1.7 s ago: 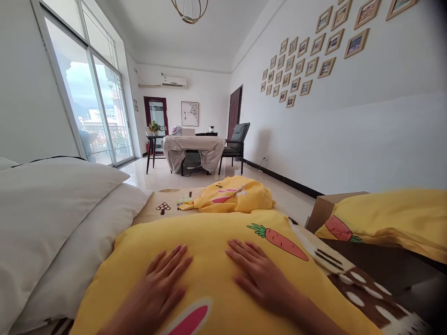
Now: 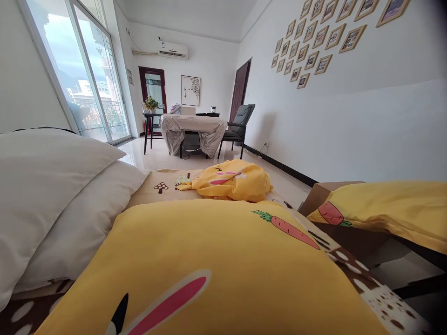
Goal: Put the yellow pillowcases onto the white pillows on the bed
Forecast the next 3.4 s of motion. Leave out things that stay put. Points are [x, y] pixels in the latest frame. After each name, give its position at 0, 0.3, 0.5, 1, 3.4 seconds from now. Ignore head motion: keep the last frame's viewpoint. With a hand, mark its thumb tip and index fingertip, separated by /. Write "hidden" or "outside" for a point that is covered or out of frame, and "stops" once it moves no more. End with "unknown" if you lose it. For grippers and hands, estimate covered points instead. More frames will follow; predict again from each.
pillow in yellow rabbit-print case: [213, 270] [213, 270] [213, 270] [211, 246] [212, 243]

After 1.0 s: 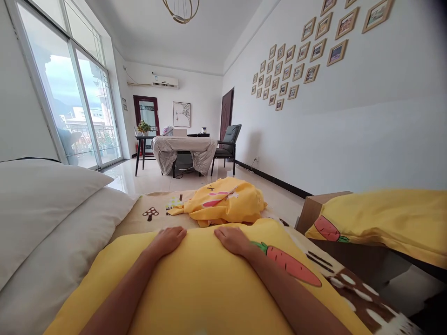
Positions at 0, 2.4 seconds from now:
left hand: [186, 227]/[186, 236] [140, 235]/[141, 249]
right hand: [213, 224]/[215, 232] [267, 228]/[268, 241]

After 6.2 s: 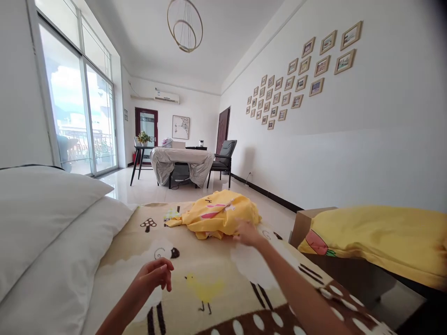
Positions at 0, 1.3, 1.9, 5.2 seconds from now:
yellow carrot-print pillowcase: [218, 213] [195, 206] [175, 254] [210, 263]
left hand: [170, 265]/[173, 271] [148, 254]/[153, 244] [123, 246]/[126, 255] unknown
right hand: [226, 229]/[229, 230] [208, 186]/[202, 178] [206, 188]/[204, 184] outside

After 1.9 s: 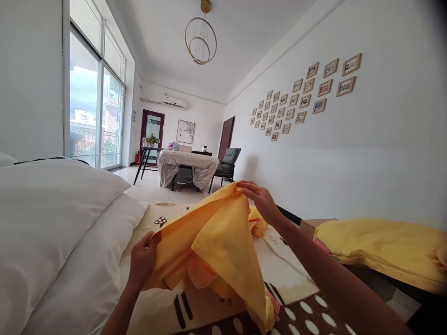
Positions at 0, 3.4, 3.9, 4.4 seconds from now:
yellow carrot-print pillowcase: [210, 244] [236, 256] [222, 287] [220, 274]
right hand: [242, 188]/[236, 185] outside/[445, 202] [327, 204]/[331, 212] [265, 236]/[261, 233]

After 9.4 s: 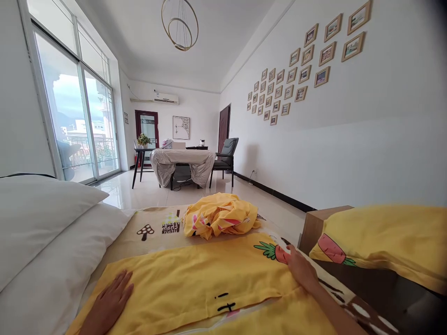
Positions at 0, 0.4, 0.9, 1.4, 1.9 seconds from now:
yellow carrot-print pillowcase: [203, 296] [199, 309] stops
left hand: [130, 287]/[130, 272] [179, 282]/[185, 266] [125, 277]/[123, 264] [182, 272]/[186, 257] [126, 277]/[122, 265]
right hand: [290, 259]/[285, 251] [208, 269]/[206, 256] [253, 249]/[254, 237] [191, 272]/[184, 259] [257, 251]/[259, 241]

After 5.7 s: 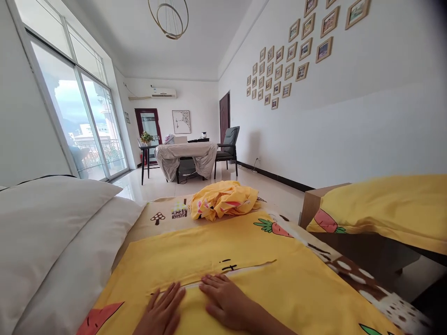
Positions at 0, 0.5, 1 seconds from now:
left hand: [174, 313]/[182, 290] [177, 287]/[178, 295] [220, 276]/[215, 251]
right hand: [206, 311]/[196, 288] [207, 298]/[208, 285] [211, 304]/[209, 286]

